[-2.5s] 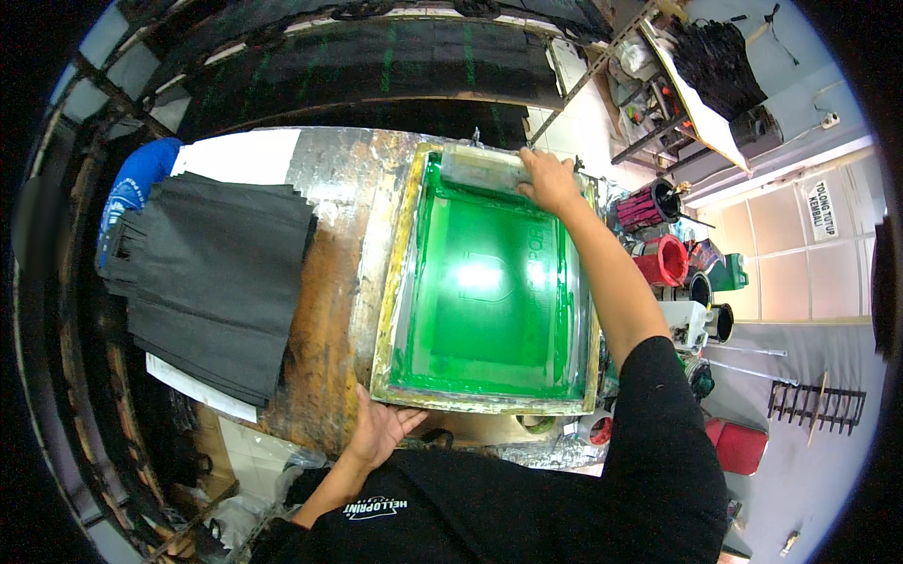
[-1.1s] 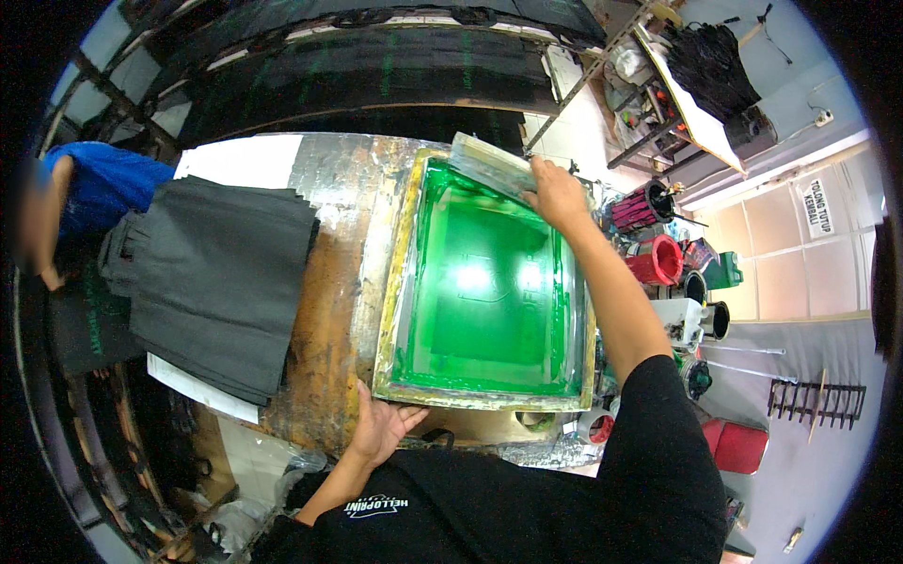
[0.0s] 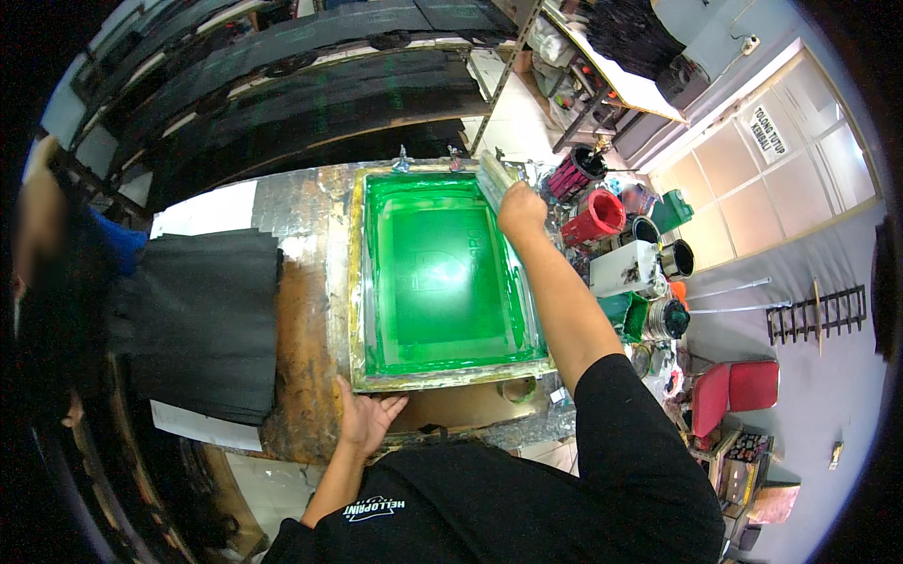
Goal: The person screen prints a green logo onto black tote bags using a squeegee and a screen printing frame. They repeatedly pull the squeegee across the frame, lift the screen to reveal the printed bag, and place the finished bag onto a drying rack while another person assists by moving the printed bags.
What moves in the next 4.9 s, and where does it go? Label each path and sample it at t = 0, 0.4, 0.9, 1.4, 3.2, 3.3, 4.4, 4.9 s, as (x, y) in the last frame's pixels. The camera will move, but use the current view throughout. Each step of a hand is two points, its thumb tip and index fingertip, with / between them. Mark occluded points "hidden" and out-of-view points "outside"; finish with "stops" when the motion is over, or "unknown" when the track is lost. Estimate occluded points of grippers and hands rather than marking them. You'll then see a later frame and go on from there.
squeegee: (498, 188) (413, 190) (489, 189) (455, 192) (458, 340) (460, 341) (486, 181) (477, 188)
screen printing frame with green ink: (442, 272) (442, 272) (442, 275) (440, 274) (457, 275) (459, 276) (467, 243) (463, 239)
tape roll with green core: (516, 388) (516, 388) (516, 388) (516, 388) (516, 388) (516, 388) (559, 422) (562, 423)
left hand: (335, 375)/(382, 366) (337, 375)/(383, 367) (337, 373)/(380, 366) (335, 375)/(378, 366) (319, 368)/(365, 361) (317, 368)/(363, 361) (540, 435)/(545, 430) (432, 404)/(425, 399)
right hand: (510, 196)/(516, 196) (423, 194)/(429, 187) (500, 197)/(507, 191) (468, 196)/(472, 188) (491, 346)/(485, 330) (491, 345)/(487, 328) (472, 193)/(521, 168) (478, 192)/(524, 175)

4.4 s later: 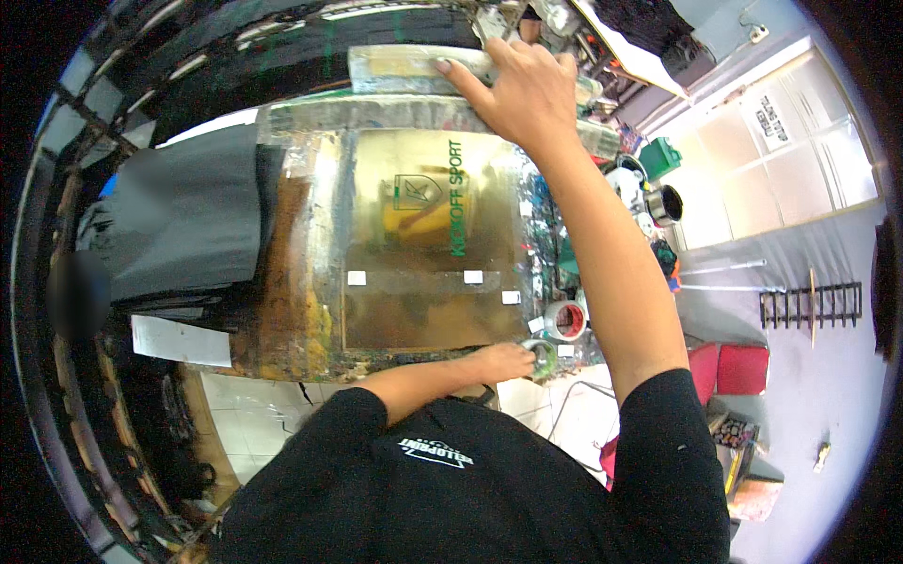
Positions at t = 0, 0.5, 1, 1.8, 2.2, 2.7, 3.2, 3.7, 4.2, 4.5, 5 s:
squeegee: (459, 68) (450, 73) (438, 63) (465, 66) (461, 61) (457, 63) (456, 123) (434, 211) (427, 124) (428, 120) (427, 160)
screen printing frame with green ink: (437, 116) (437, 110) (425, 101) (445, 106) (445, 106) (441, 108) (437, 146) (427, 192) stops
black tote bag: (186, 219) (186, 219) (174, 218) (362, 204) (415, 194) (423, 201) (308, 194) stops
left hand: (517, 372)/(522, 367) (403, 317)/(398, 314) (259, 270)/(244, 260) (449, 300)/(431, 256) (476, 299)/(464, 245) (485, 318)/(474, 262) (271, 209)/(333, 181) (318, 274)/(355, 289) (400, 145)/(380, 122) (406, 128)/(390, 118) (404, 169)/(386, 157)
right hand: (444, 72)/(493, 63) (448, 70)/(496, 69) (450, 63)/(492, 58) (447, 64)/(495, 59) (446, 61)/(494, 57) (447, 63)/(493, 58) (446, 132)/(485, 108) (463, 231)/(457, 203) (446, 129)/(437, 116) (461, 139)/(457, 114) (467, 169)/(461, 155)

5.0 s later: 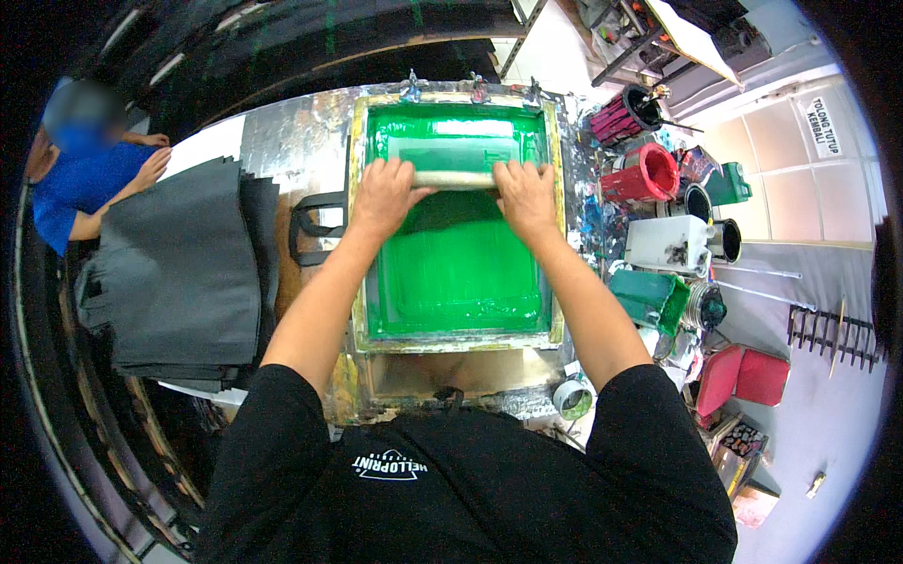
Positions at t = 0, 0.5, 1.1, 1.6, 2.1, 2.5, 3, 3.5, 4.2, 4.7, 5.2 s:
squeegee: (456, 179) (457, 301) (456, 313) (460, 329) (462, 318) (481, 138) (489, 97) (496, 114) (485, 101) (474, 97) (476, 129)
screen printing frame with green ink: (457, 223) (457, 223) (457, 223) (457, 225) (464, 209) (466, 154) (471, 135) (461, 143) (460, 128) (443, 119) (460, 141)
black tote bag: (316, 228) (316, 228) (316, 228) (316, 228) (316, 228) (316, 228) (455, 216) (358, 250) (89, 205) stops
left hand: (428, 191)/(404, 178) (427, 312)/(407, 305) (400, 345)/(354, 302) (386, 348)/(353, 312) (364, 336)/(314, 299) (290, 236)/(239, 199) (380, 288)/(349, 280) (211, 279)/(213, 262) (172, 380)/(163, 395) (265, 321)/(239, 316) (268, 332)/(249, 326)
right hand: (505, 188)/(497, 171) (504, 302)/(500, 291) (493, 321)/(489, 298) (489, 343)/(481, 326) (505, 331)/(506, 301) (488, 154)/(554, 101) (496, 116)/(567, 72) (494, 128)/(564, 88) (535, 128)/(591, 93) (525, 124)/(583, 95) (506, 151)/(565, 108)

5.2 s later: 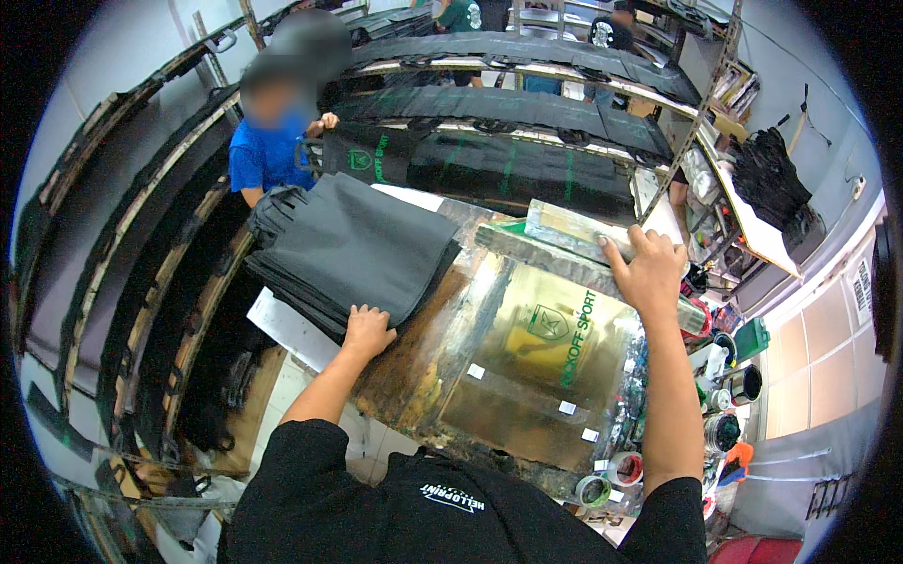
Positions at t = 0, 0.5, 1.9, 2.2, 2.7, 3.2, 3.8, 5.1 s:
squeegee: (595, 235) (600, 237) (602, 220) (603, 221) (606, 220) (590, 255) (567, 325) (566, 292)
screen printing frame with green ink: (581, 262) (584, 261) (588, 260) (591, 261) (591, 252) (577, 279) (572, 304) (557, 332)
black tote bag: (360, 243) (365, 237) (529, 324) (553, 334) (552, 332) (460, 290) stops
left hand: (394, 331)/(381, 320) (391, 298)/(379, 296) (529, 424)/(545, 379) (557, 433)/(572, 386) (552, 439)/(561, 388) (538, 403)/(543, 344) (429, 305)/(467, 333) (445, 356)/(471, 379)
right hand: (605, 244)/(632, 237) (605, 241)/(632, 239) (607, 219)/(638, 222) (608, 220)/(638, 223) (609, 223)/(639, 223) (595, 260)/(624, 257) (579, 344)/(598, 322) (586, 309)/(587, 286)

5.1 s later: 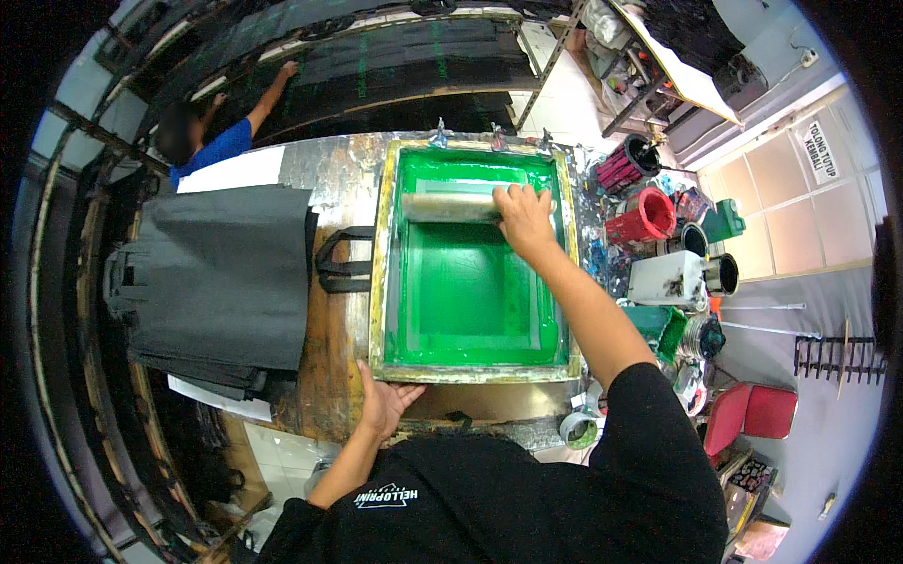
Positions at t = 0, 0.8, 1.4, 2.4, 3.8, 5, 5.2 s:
squeegee: (473, 209) (467, 165) (471, 180) (468, 346) (497, 263) (502, 160) (504, 163)
screen printing frame with green ink: (477, 259) (474, 261) (474, 261) (474, 261) (487, 235) (483, 182) (485, 185)
black tote bag: (343, 259) (343, 259) (343, 259) (343, 259) (343, 259) (431, 251) (347, 268)
left hand: (356, 359)/(399, 356) (422, 249)/(404, 236) (457, 188)/(434, 178) (454, 356)/(433, 346) (358, 302)/(316, 268) (325, 259)/(312, 237) (199, 288)/(191, 267)
right hand: (505, 222)/(499, 195) (507, 177)/(500, 154) (502, 193)/(495, 175) (501, 350)/(494, 338) (498, 290)/(547, 251) (505, 166)/(559, 143) (507, 172)/(562, 147)

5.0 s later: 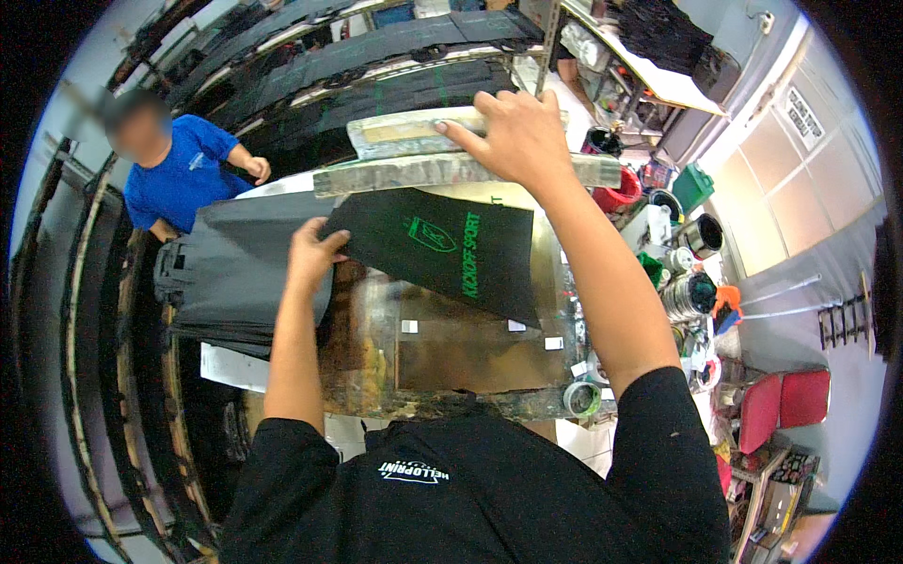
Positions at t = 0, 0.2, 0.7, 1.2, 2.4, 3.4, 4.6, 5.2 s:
squeegee: (449, 131) (449, 132) (442, 128) (445, 128) (447, 135) (451, 128) (467, 252) (473, 303)
screen printing frame with green ink: (463, 172) (463, 173) (463, 171) (464, 162) (468, 176) (470, 169) (467, 220) (474, 244)
black tote bag: (437, 247) (367, 259) (284, 257) (284, 257) (284, 257) hidden hidden hidden
black tote bag: (247, 268) (247, 268) (259, 268) (269, 267) (416, 261) (476, 255) (364, 251) (364, 251)
left hand: (347, 234)/(338, 222) (248, 248)/(243, 237) (212, 306)/(199, 316) (333, 316)/(303, 306) (482, 349)/(476, 309) (521, 367)/(509, 314) (348, 288)/(391, 277) (377, 322)/(412, 324)
right hand: (446, 130)/(489, 119) (446, 132)/(491, 120) (459, 130)/(500, 119) (459, 130)/(499, 122) (453, 136)/(496, 127) (451, 127)/(496, 117) (492, 269)/(500, 238) (504, 316)/(498, 289)

